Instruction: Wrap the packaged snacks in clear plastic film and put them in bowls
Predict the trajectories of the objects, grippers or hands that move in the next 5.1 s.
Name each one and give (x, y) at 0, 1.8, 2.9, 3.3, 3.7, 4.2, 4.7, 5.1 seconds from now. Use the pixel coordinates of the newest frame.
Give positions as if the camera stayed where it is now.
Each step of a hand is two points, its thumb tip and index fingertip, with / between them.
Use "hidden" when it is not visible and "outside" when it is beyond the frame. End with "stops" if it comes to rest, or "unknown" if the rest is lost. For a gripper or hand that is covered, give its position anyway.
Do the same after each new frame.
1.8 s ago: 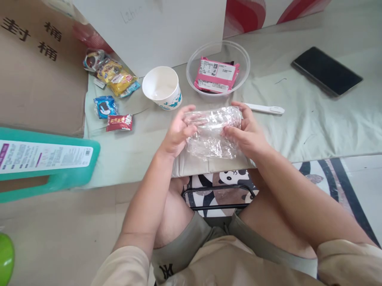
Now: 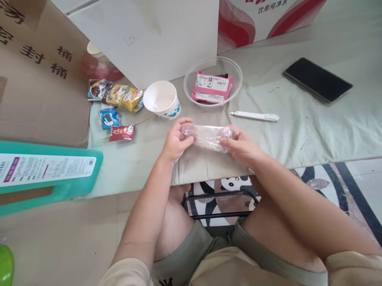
red snack packets: (122, 133) (80, 147) (187, 135) (204, 128) (182, 128) (193, 127) (202, 124) (164, 118)
clear plastic film: (122, 133) (80, 147) (188, 134) (205, 128) (183, 128) (193, 127) (202, 123) (165, 119)
white utility knife: (255, 116) (255, 116) (255, 116) (255, 116) (252, 108) (259, 107) (244, 105) (247, 100)
left hand: (195, 139)/(190, 123) (86, 145)/(92, 155) (188, 127)/(189, 119) (207, 128)/(196, 117) (184, 130)/(179, 120) (192, 132)/(188, 115) (200, 130)/(198, 101) (161, 122)/(149, 110)
right hand: (216, 142)/(222, 134) (169, 107)/(168, 107) (198, 135)/(194, 132) (241, 119)/(238, 117) (249, 116)/(248, 112) (252, 115)/(250, 116) (237, 115)/(235, 114) (238, 109)/(235, 112)

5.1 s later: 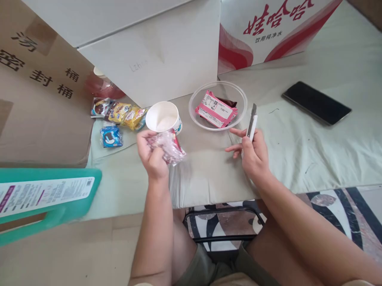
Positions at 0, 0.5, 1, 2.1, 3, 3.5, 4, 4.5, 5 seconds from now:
red snack packets: (168, 147) (183, 151) (197, 148) (208, 161) (209, 162) (212, 165) (207, 164) (208, 164) (212, 170)
clear plastic film: (169, 148) (184, 150) (198, 147) (204, 159) (205, 159) (204, 158) (205, 152) (204, 152) (210, 167)
white utility knife: (251, 127) (249, 129) (207, 157) (239, 138) (246, 142) stops
left hand: (164, 146)/(153, 135) (181, 153)/(170, 139) (198, 155)/(187, 145) (193, 157)/(190, 154) (177, 158)/(175, 150) (175, 141)/(168, 145) (169, 137)/(163, 140) (197, 171)/(194, 161) (190, 201)/(183, 199)
right hand: (242, 134)/(239, 135) (239, 139)/(234, 140) (210, 161)/(212, 171) (236, 150)/(234, 138) (248, 153)/(242, 151) (237, 150)/(236, 152) (252, 130)/(253, 127) (225, 169)/(221, 166) (229, 196)/(231, 191)

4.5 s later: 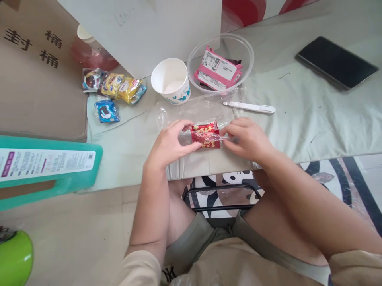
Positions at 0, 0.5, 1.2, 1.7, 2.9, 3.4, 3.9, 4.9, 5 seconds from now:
red snack packets: (206, 135) (210, 141) (210, 141) (213, 142) (216, 72) stops
clear plastic film: (202, 123) (208, 137) (208, 138) (205, 141) (208, 141) (211, 142) (209, 137) (205, 139) (203, 140)
left hand: (195, 141)/(191, 131) (187, 168)/(180, 166) (178, 143)/(171, 155) (191, 123)/(197, 119) (187, 125)/(188, 120) (178, 139)/(181, 136) (180, 149)/(180, 145) (164, 124)/(164, 133) (165, 126)/(165, 134)
right hand: (224, 139)/(220, 137) (226, 164)/(229, 161) (228, 160)/(231, 162) (212, 150)/(211, 136) (251, 168)/(234, 156) (245, 172)/(243, 174) (250, 146)/(252, 141) (244, 133)/(243, 134) (243, 136)/(242, 139)

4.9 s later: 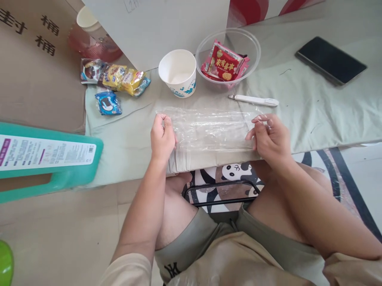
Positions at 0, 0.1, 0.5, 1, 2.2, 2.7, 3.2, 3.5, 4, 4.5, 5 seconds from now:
clear plastic film: (212, 130) (210, 131) (214, 138) (219, 137) (217, 126) (212, 123) (220, 128) (222, 136) (210, 123) (216, 115) (215, 121)
left hand: (172, 113)/(171, 123) (173, 115)/(172, 124) (179, 131)/(177, 135) (188, 129)/(185, 125) (167, 95)/(179, 100) (202, 115)/(199, 113) (207, 121)/(207, 121) (202, 122)/(203, 125) (198, 116)/(189, 98) (205, 120)/(206, 114) (197, 114)/(196, 117)
right hand: (252, 121)/(250, 124) (250, 125)/(248, 129) (256, 133)/(252, 134) (254, 133)/(254, 115) (211, 118)/(216, 118) (224, 117)/(225, 113) (229, 122)/(224, 121) (234, 119)/(233, 122) (222, 117)/(231, 89) (223, 115)/(224, 117) (231, 108)/(229, 116)

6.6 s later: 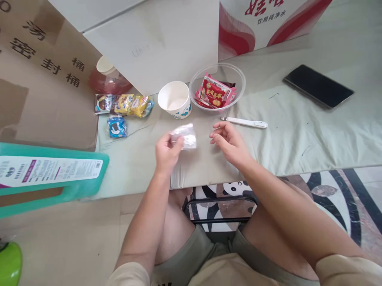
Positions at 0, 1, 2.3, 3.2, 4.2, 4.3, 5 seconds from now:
white utility knife: (245, 122) (245, 122) (245, 122) (217, 134) (246, 123) (247, 122) (253, 125)
blue and yellow snack packets: (142, 106) (141, 106) (203, 131) (195, 131) (195, 131) (195, 130) (210, 142)
clear plastic film: (142, 106) (141, 106) (204, 132) (195, 131) (195, 131) (195, 130) (205, 142)
left hand: (187, 136)/(181, 138) (142, 100)/(138, 96) (204, 145)/(198, 129) (194, 139)/(186, 121) (196, 134)/(185, 121) (192, 133)/(186, 125) (181, 139)/(177, 130)
right hand: (211, 136)/(213, 130) (197, 141)/(194, 138) (205, 140)/(208, 131) (221, 139)/(219, 138) (249, 130)/(247, 125) (249, 128)/(250, 119) (229, 134)/(222, 136)

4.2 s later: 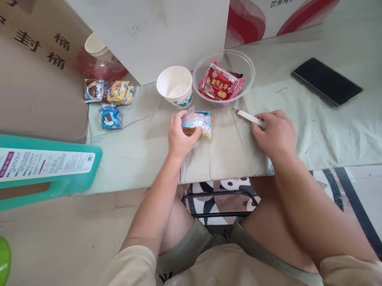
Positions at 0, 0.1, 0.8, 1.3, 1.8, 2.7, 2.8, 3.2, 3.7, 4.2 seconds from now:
blue and yellow snack packets: (198, 124) (198, 123) (214, 136) (206, 135) (208, 129) (209, 131) stops
clear plastic film: (198, 124) (198, 123) (208, 136) (212, 135) (210, 126) (204, 141) (203, 142) (208, 135) (202, 139) (207, 141)
left hand: (198, 128)/(187, 113) (195, 126)/(189, 117) (182, 132)/(178, 122) (186, 138)/(185, 128) (184, 131)/(185, 132) (198, 166)/(198, 169) (195, 155)/(193, 156) (182, 127)/(183, 132) (153, 120)/(156, 127) (197, 161)/(207, 153)
right hand: (255, 125)/(252, 121) (255, 123)/(256, 114) (235, 129)/(228, 131) (235, 135)/(231, 126) (244, 99)/(238, 104) (219, 154)/(214, 153) (218, 157)/(219, 159) (220, 152)/(217, 150) (226, 152)/(241, 163) (230, 141)/(221, 131)

